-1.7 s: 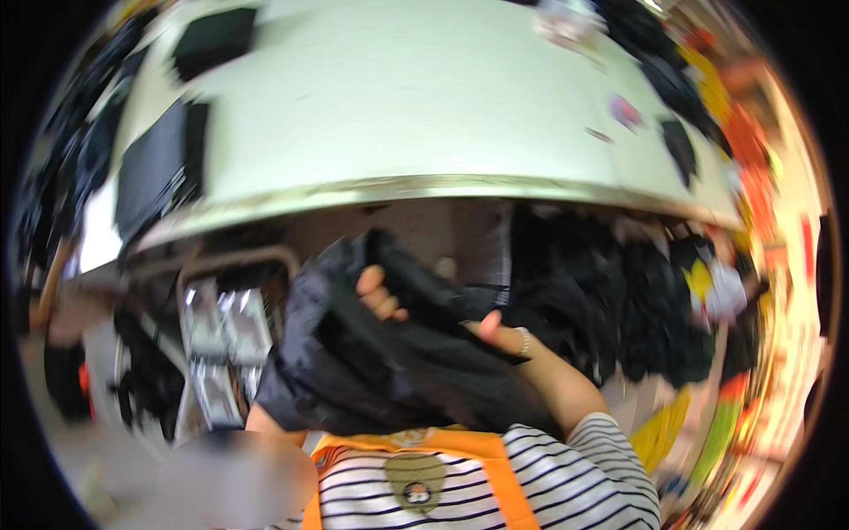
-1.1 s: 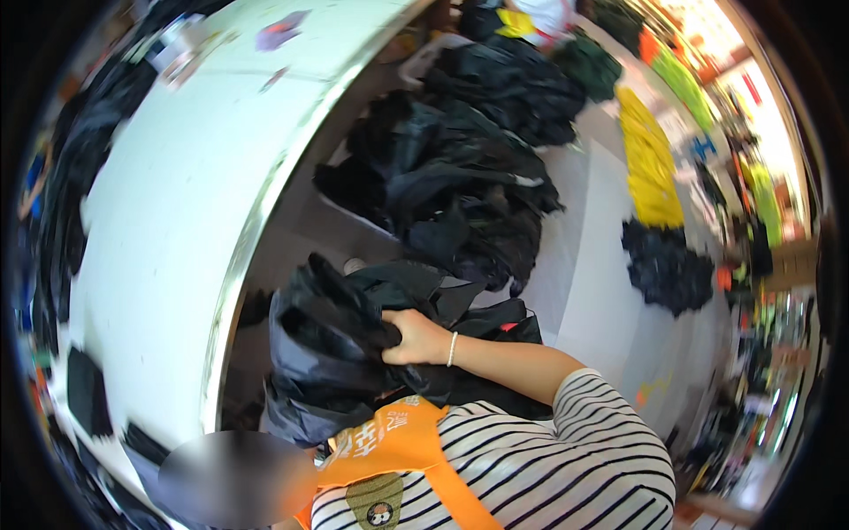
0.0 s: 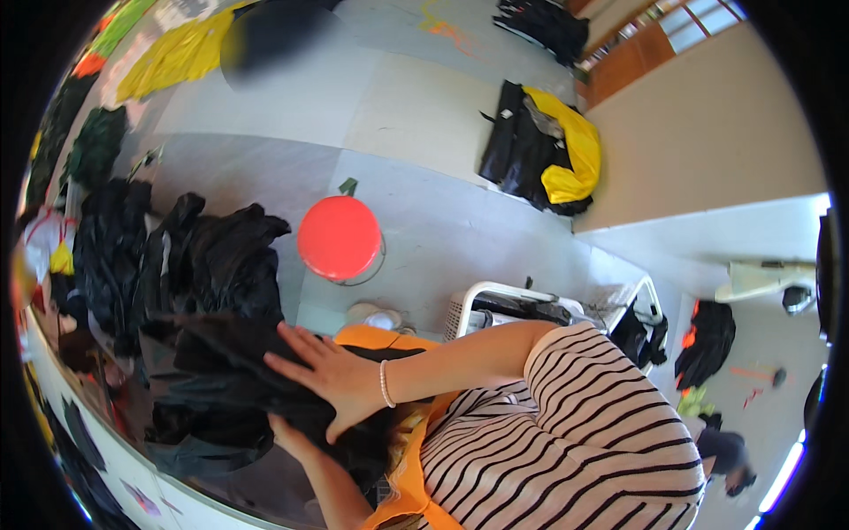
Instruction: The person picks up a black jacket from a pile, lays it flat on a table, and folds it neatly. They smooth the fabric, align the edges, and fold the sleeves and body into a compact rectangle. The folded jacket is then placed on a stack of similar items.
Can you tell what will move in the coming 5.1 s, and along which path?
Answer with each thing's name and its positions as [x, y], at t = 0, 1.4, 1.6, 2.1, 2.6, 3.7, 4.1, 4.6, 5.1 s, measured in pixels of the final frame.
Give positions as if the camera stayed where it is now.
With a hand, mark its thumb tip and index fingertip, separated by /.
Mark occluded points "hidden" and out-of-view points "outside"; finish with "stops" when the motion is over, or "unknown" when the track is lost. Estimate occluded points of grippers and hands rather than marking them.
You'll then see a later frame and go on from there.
black hooded jacket with mesh lining: hidden hidden hidden [195, 354] [185, 330] [131, 448] [147, 510] outside outside
left hand: [268, 403]/[277, 381] [437, 210]/[427, 209] [393, 274]/[382, 268] [343, 519]/outside [342, 524]/outside [162, 463]/[167, 456] outside outside outside
right hand: [337, 432]/[270, 349] [487, 226]/[481, 222] [410, 267]/[400, 262] [323, 371]/[320, 362] [183, 301]/[192, 298] [197, 487]/[199, 483] [157, 430]/[133, 415] outside outside

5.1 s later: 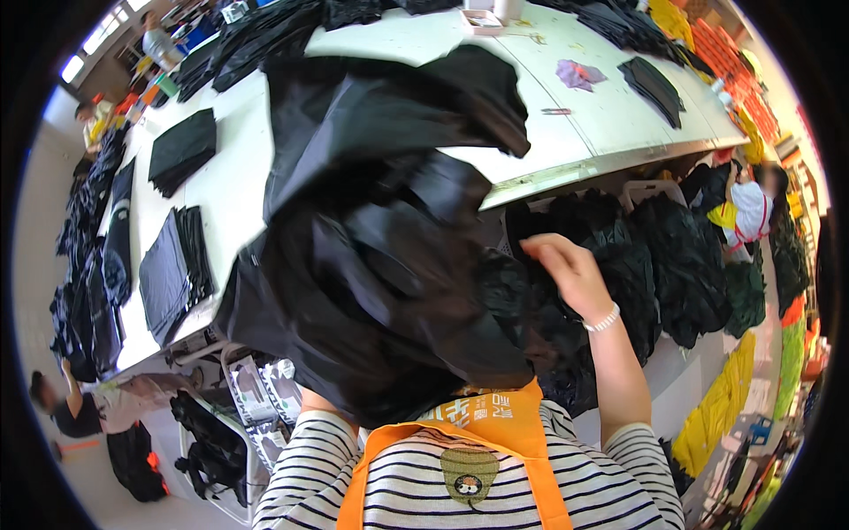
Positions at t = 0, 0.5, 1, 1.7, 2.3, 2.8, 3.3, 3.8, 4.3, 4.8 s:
black hooded jacket with mesh lining: [385, 252] [516, 287] [512, 311] [330, 380] [304, 394] [336, 315] [350, 83] [376, 126] [379, 114] [380, 121]
left hand: [350, 261]/[363, 203] [426, 345]/[420, 281] [344, 273]/[346, 259] [174, 452]/[187, 441] [157, 468]/[177, 457] [132, 362]/[153, 350] [201, 87]/[193, 96] [296, 132]/[288, 132] [327, 116]/[323, 110] [387, 149]/[393, 150]
right hand: [535, 264]/[519, 251] [539, 247]/[548, 216] [574, 260]/[604, 186] [411, 293]/[403, 272] [376, 322]/[361, 306] [703, 190]/[707, 182] outside [446, 76]/[449, 64] [421, 94]/[419, 89] [413, 126]/[402, 133]

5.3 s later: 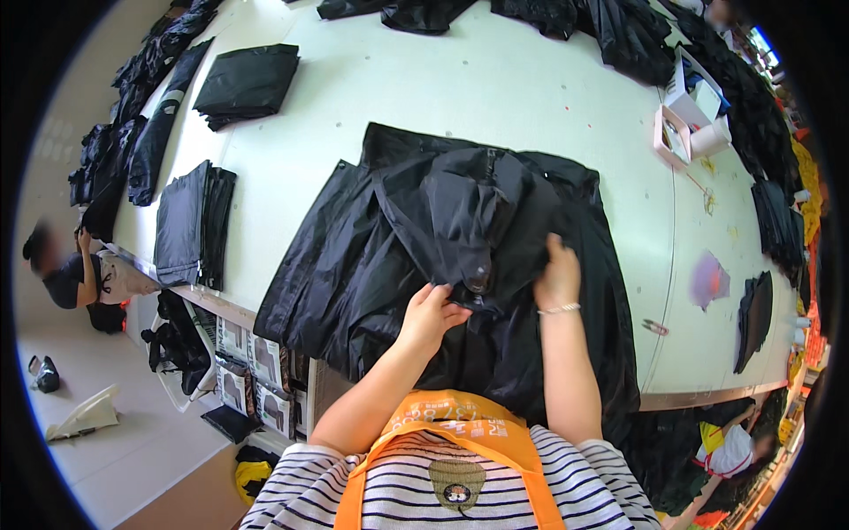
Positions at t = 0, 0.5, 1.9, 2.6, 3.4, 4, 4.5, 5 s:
black hooded jacket with mesh lining: [451, 272] [444, 271] [471, 263] [484, 269] [470, 252] [499, 259] [523, 259] [535, 253]
pink thread snips: [655, 327] [655, 327] [655, 327] [665, 299] [500, 171] [602, 220] [608, 216] [616, 192]
left hand: [447, 287]/[454, 284] [482, 298]/[483, 296] [476, 324]/[472, 308] [494, 177]/[490, 167] [486, 165]/[483, 162] [437, 303]/[426, 294] [583, 202]/[577, 198] [582, 195]/[584, 185]
right hand: [552, 234]/[540, 233] [469, 294]/[468, 294] [581, 243]/[587, 237] [660, 309]/[668, 300] [501, 181]/[510, 181] [590, 225]/[595, 224] [585, 220]/[594, 212] [590, 185]/[595, 187]

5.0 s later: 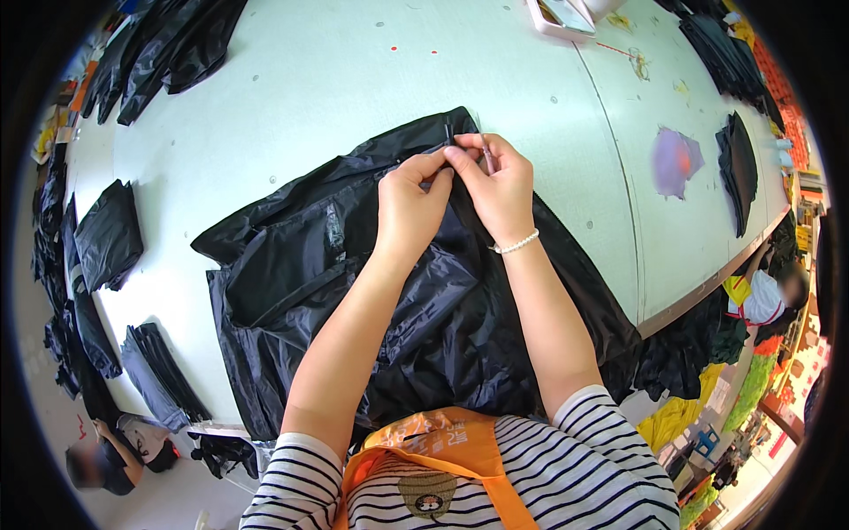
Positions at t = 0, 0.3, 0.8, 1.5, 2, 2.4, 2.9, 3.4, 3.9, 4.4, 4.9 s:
black hooded jacket with mesh lining: [418, 285] [417, 286] [416, 286] [419, 281] [418, 281] [418, 282] [379, 300] [339, 320] [301, 335] stops
pink thread snips: [487, 152] [481, 145] [486, 147] [454, 152] [454, 149] [452, 151] [469, 144] [312, 279] [186, 279] stops
left hand: [447, 169]/[446, 152] [445, 176]/[445, 159] [442, 168]/[439, 154] [428, 150]/[433, 147] [432, 151]/[436, 149] [430, 154]/[435, 151] [406, 190]/[408, 181] [233, 271]/[235, 260] [225, 270]/[229, 257] stops
right hand: [450, 152]/[461, 147] [453, 146]/[463, 156] [454, 143]/[456, 147] [446, 164]/[458, 148] [445, 158]/[457, 146] [447, 159]/[457, 150] [489, 131]/[481, 132] [348, 238]/[341, 232] [216, 255]/[224, 248] [226, 259]/[235, 243] [221, 254]/[232, 242]

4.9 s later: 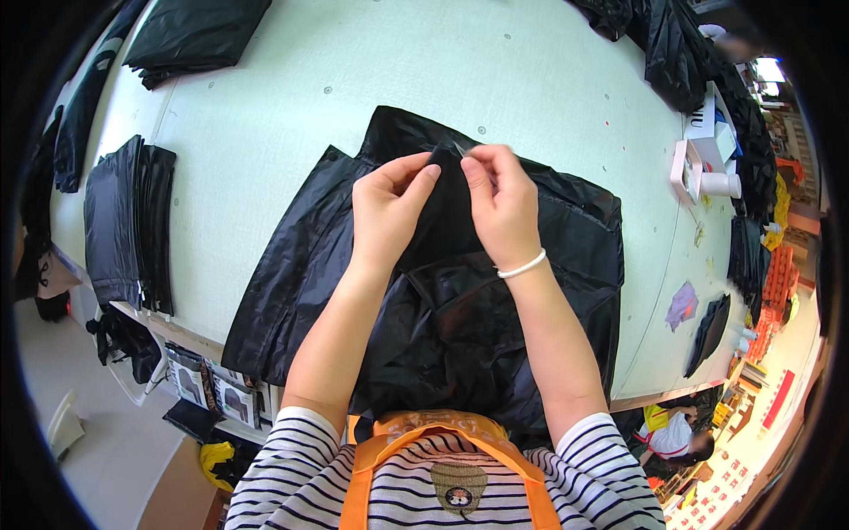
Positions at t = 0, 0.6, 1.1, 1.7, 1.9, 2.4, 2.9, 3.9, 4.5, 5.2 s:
black hooded jacket with mesh lining: [438, 285] [441, 290] [450, 288] [465, 290] [478, 297] [497, 311] [462, 300] [478, 295] [475, 298] [482, 301]
pink thread snips: [464, 154] [497, 167] [498, 203] [567, 211] [636, 288] [634, 326] stops
left hand: [434, 171]/[433, 159] [444, 196]/[450, 192] [451, 205]/[464, 201] [376, 158]/[372, 150] [375, 222]/[377, 201] [379, 210]/[364, 217] [497, 334]/[511, 293] [491, 275]/[507, 247] [488, 326]/[510, 300] [496, 276]/[506, 262]
right hand: [463, 161]/[474, 160] [473, 177]/[475, 190] [501, 207]/[503, 208] [565, 222]/[573, 216] [628, 289]/[637, 288] [498, 340]/[502, 314] [579, 285]/[582, 275] [519, 326]/[521, 297] [502, 264]/[506, 263] [500, 254]/[508, 254]

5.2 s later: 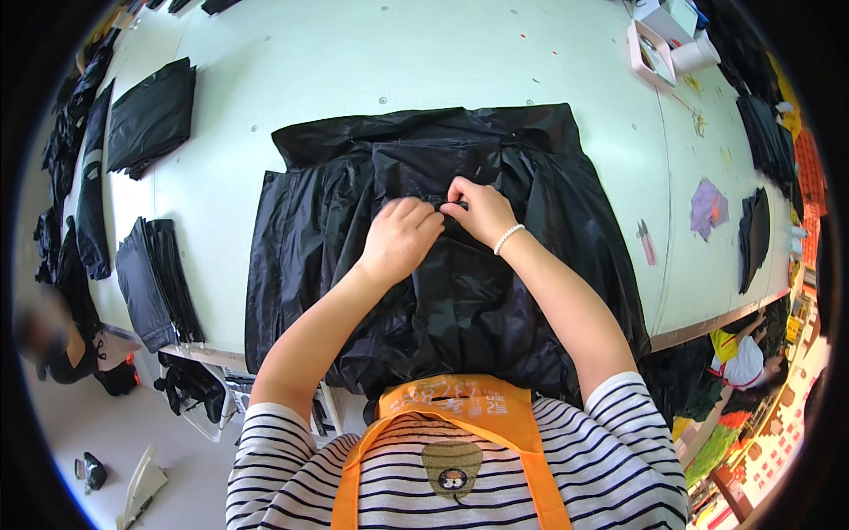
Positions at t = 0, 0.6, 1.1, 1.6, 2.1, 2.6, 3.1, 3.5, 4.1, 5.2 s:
black hooded jacket with mesh lining: [444, 258] [449, 253] [446, 252] [442, 252] [446, 245] [438, 244] [429, 245] [424, 250] [450, 240] [452, 239]
left hand: [437, 228]/[439, 211] [427, 207]/[428, 197] [424, 198]/[427, 182] [421, 179]/[424, 156] [415, 146]/[412, 135] [373, 114]/[372, 110] [418, 139]/[426, 116] [465, 149]/[464, 112] [494, 147]/[501, 116] [400, 121]/[393, 125]
right hand: [447, 207]/[456, 203] [441, 202]/[447, 199] [447, 198]/[446, 193] [444, 182]/[440, 170] [444, 150]/[441, 139] [444, 142]/[441, 139] [449, 121]/[457, 114] [478, 123]/[468, 102] [527, 137]/[527, 121] [545, 133]/[555, 134]

